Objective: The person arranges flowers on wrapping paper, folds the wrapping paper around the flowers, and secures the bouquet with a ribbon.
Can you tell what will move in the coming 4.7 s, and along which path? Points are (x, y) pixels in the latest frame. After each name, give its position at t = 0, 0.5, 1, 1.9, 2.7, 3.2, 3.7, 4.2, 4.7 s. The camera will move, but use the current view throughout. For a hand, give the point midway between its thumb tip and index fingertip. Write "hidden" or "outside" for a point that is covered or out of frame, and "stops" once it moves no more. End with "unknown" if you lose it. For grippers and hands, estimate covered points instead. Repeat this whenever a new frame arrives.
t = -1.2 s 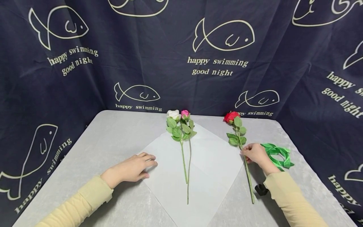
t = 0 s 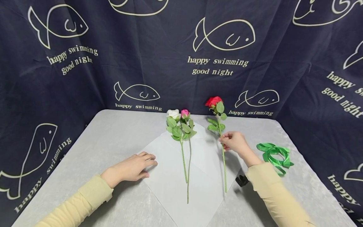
red rose with green stem: (219, 125) (206, 127) (197, 131) stops
right hand: (224, 140) (209, 142) (198, 146) (194, 149) (196, 148) (204, 160) (210, 194) (210, 199) (207, 202)

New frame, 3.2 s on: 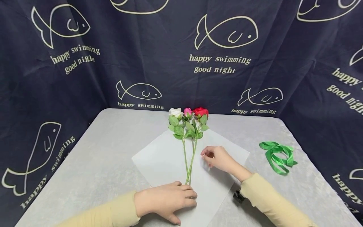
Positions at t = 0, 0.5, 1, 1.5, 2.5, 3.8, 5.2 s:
left hand: (192, 217) (189, 222) (188, 221) (189, 187) (183, 166) (187, 206) (161, 195)
right hand: (206, 158) (212, 193) (212, 197) (208, 201) (210, 174) (204, 198) (231, 195)

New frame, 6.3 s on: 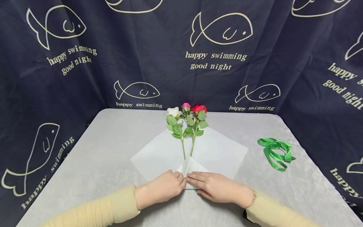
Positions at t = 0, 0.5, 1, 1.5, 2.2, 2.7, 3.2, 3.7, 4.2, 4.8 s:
left hand: (184, 184) (182, 190) (183, 202) (182, 206) (189, 207) (188, 205) (169, 203) (161, 195) (163, 194) (165, 190)
right hand: (196, 186) (197, 190) (198, 194) (201, 197) (197, 197) (196, 196) (215, 193) (223, 191) (211, 187) (202, 184)

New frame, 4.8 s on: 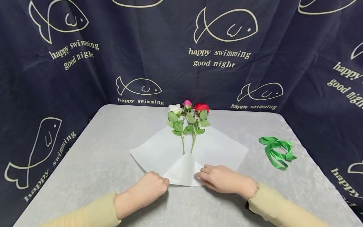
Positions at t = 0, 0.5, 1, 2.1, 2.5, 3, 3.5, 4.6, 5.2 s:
white wrapping paper: (189, 155) (191, 155) (193, 154) (203, 153) stops
left hand: (166, 187) (167, 181) (177, 183) (198, 186) (201, 192) (198, 192) (192, 182) (184, 120) (176, 124)
right hand: (202, 181) (194, 179) (191, 178) (213, 171) (220, 169) (203, 179) (204, 189) stops

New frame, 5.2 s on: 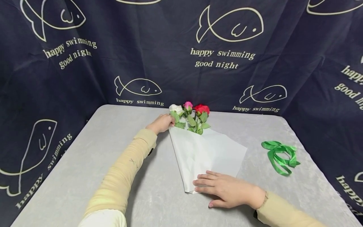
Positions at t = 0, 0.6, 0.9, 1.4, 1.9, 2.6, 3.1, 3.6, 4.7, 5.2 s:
left hand: (176, 126) (191, 146) (196, 165) (195, 166) (192, 160) (182, 134) (181, 131) (187, 148) (190, 164) (182, 140)
right hand: (205, 198) (205, 198) (203, 196) (195, 196) unknown

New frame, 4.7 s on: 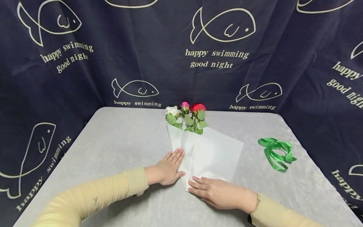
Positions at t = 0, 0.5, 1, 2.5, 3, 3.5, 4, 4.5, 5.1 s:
white wrapping paper: (202, 156) (202, 156) (202, 156) (202, 157) (202, 157) (202, 156) (202, 156) (202, 154) (191, 150)
left hand: (188, 163) (179, 140) (177, 134) (191, 199) (192, 200) (192, 200) (192, 199) stops
right hand: (198, 195) (199, 196) (199, 195) (211, 190) (236, 148) (246, 144) (245, 141) (239, 127) (219, 109)

